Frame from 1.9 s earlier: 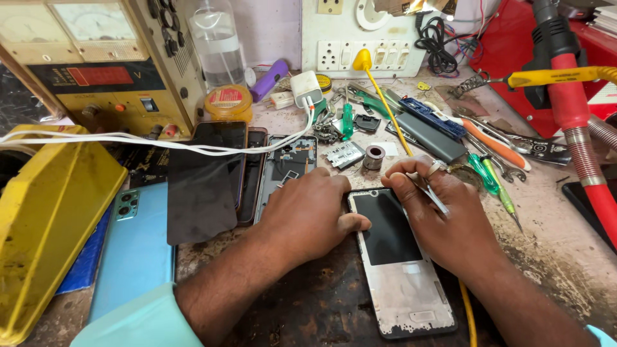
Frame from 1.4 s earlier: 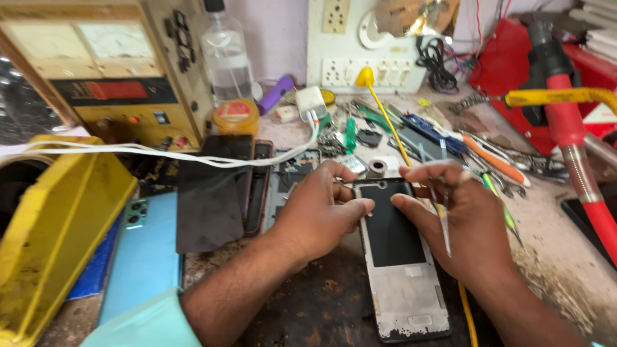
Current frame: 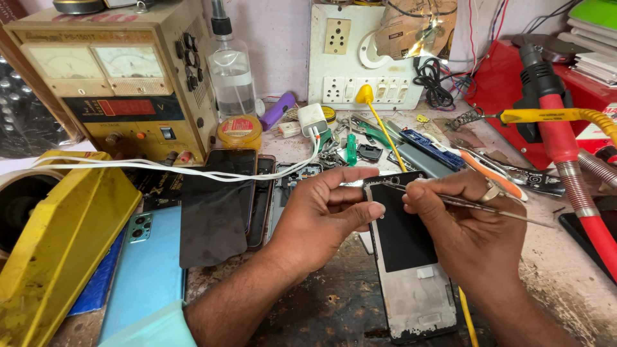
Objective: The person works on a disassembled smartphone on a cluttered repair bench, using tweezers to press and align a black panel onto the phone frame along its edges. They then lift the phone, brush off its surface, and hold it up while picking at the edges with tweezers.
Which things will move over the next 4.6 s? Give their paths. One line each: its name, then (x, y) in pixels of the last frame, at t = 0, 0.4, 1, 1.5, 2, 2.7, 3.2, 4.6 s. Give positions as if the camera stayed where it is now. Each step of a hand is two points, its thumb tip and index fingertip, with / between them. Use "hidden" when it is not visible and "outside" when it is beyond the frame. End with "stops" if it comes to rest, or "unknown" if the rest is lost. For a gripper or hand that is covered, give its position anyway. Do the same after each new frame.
black and silver phone frame: (410, 256) (413, 258) (397, 253) (352, 275) (364, 284) (353, 272) (351, 277) (357, 276)
black metal tweezers: (468, 203) (474, 198) (504, 189) (542, 232) (536, 218) (515, 245) (504, 254) (515, 245)
left hand: (380, 211)/(379, 176) (382, 213)/(383, 179) (370, 199)/(373, 173) (385, 215)/(391, 209) (402, 236)/(399, 228) (441, 328)/(394, 240) (430, 314)/(402, 231) (440, 318)/(410, 232)
right hand: (420, 193)/(424, 189) (416, 191)/(416, 190) (453, 172)/(454, 159) (486, 223)/(485, 207) (481, 236)/(487, 219) (460, 275)/(456, 264) (451, 276)/(461, 262) (459, 271)/(479, 247)

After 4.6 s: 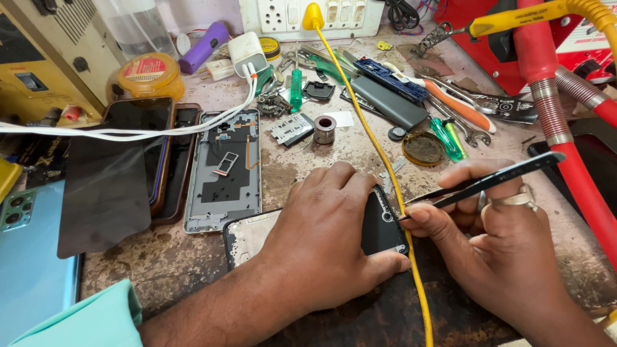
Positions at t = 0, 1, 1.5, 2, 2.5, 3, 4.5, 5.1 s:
black metal tweezers: (482, 184) (478, 179) (474, 181) (467, 159) (476, 169) (453, 165) (472, 168) (464, 157)
right hand: (424, 217)/(445, 190) (421, 214)/(436, 191) (415, 213)/(442, 181) (418, 191)/(435, 165) (423, 197)/(441, 169) (408, 201)/(425, 180) (424, 205)/(437, 173) (414, 188)/(432, 159)

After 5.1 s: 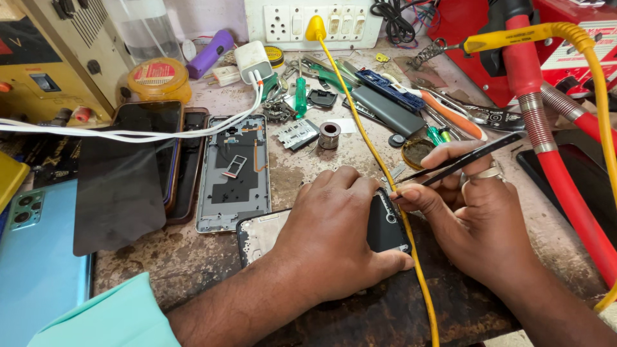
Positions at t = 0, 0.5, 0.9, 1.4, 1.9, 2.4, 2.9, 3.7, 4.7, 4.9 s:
black and silver phone frame: (324, 234) (324, 234) (311, 238) (310, 235) (312, 237) (309, 238) (313, 229) (319, 227) (326, 163) (332, 171)
black metal tweezers: (457, 164) (468, 158) (479, 149) (454, 144) (466, 153) (450, 171) (447, 159) (444, 159) (475, 209) (475, 209)
orange and white toothbrush: (438, 106) (438, 106) (438, 106) (438, 106) (438, 106) (438, 106) (438, 106) (438, 106) (429, 106) (420, 87)
left hand: (405, 266)/(373, 192) (407, 267)/(378, 177) (390, 222)/(366, 184) (372, 195)/(371, 190) (373, 197)/(378, 191) (376, 201)/(379, 192) (365, 189)/(369, 156) (358, 185)/(367, 151) (308, 128)/(315, 88) (310, 128)/(319, 93)
right hand: (410, 192)/(427, 165) (419, 185)/(441, 159) (445, 177)/(432, 172) (421, 190)/(416, 180) (405, 207)/(431, 187) (403, 217)/(419, 198) (407, 204)/(417, 193) (396, 216)/(414, 187) (426, 104)/(427, 100) (423, 86)/(424, 74)

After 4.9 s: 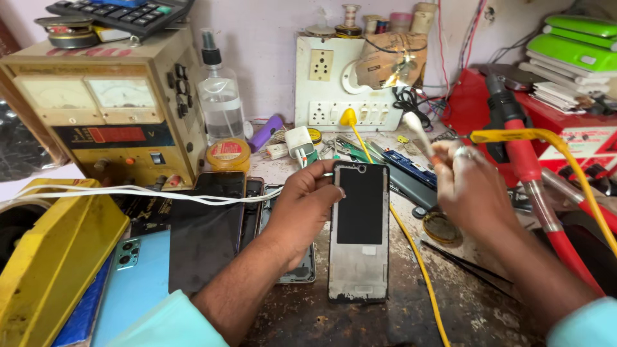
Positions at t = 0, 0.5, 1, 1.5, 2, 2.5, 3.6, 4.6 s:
black and silver phone frame: (360, 232) (363, 231) (358, 214) (353, 224) (351, 235) (347, 232) (347, 232) (317, 204)
orange and white toothbrush: (437, 162) (385, 203) (407, 192) (380, 202) (378, 204) (371, 209) (368, 214) (350, 260)
left hand: (341, 193)/(350, 165) (349, 188)/(355, 156) (342, 182)/(347, 147) (325, 160)/(357, 152) (309, 162)/(355, 151) (300, 159)/(358, 152) (298, 154)/(355, 149) (262, 132)/(317, 122)
right hand: (439, 162)/(440, 151) (393, 214)/(389, 193) (398, 205)/(399, 187) (378, 214)/(378, 193) (380, 213)/(378, 194) (374, 219)/(370, 198) (366, 225)/(363, 202) (365, 278)/(350, 257)

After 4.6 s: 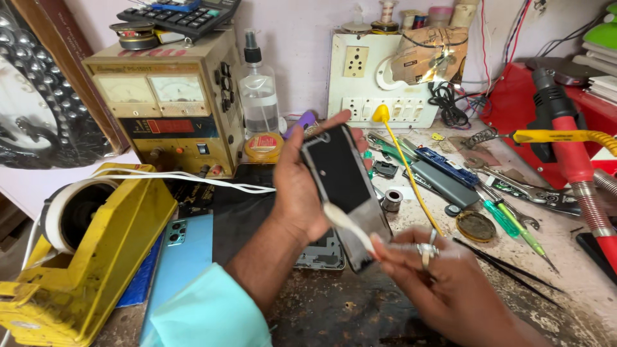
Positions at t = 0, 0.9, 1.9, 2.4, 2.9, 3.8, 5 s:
black and silver phone frame: (346, 198) (340, 184) (340, 175) (345, 189) (362, 224) (364, 226) (377, 212)
orange and white toothbrush: (378, 253) (394, 268) (404, 282) (457, 247) (450, 172) (495, 172) (517, 214)
left hand: (296, 126)/(349, 117) (281, 122)/(330, 99) (277, 118)/(330, 90) (292, 122)/(348, 101) (328, 134)/(390, 136) (335, 138)/(406, 147) (368, 166)/(367, 124)
right hand: (391, 273)/(377, 252) (417, 288)/(401, 261) (425, 304)/(410, 276) (468, 265)/(455, 243) (460, 193)/(454, 171) (500, 190)/(501, 169) (393, 217)/(389, 211)

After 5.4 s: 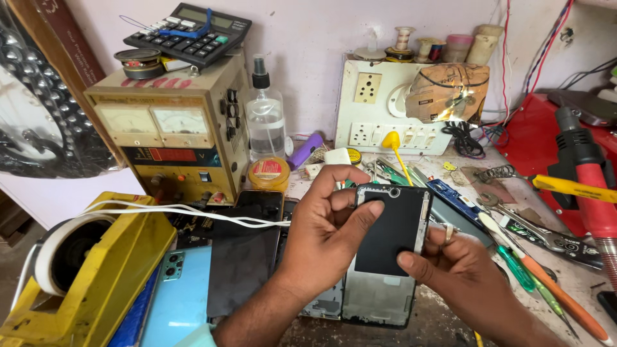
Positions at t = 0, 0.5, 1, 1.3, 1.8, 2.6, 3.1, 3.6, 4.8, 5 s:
black and silver phone frame: (386, 258) (398, 272) (397, 288) (306, 218) (274, 192) (406, 249) (410, 252) (398, 264) (403, 285) (400, 285)
left hand: (378, 210)/(368, 181) (393, 227)/(382, 202) (392, 225)/(374, 187) (302, 156)/(296, 133) (240, 134)/(232, 120) (378, 209)/(368, 185) (381, 212)/(378, 181) (398, 223)/(397, 200) (418, 241)/(414, 217) (418, 243)/(409, 222)
right hand: (406, 258)/(408, 243) (410, 229)/(414, 199) (399, 201)/(396, 195) (392, 214)/(389, 210) (348, 254)/(344, 247) (429, 267)/(422, 260) (439, 268)/(431, 258) (437, 263)/(441, 223) (443, 258)/(442, 239) (442, 258)/(441, 236)

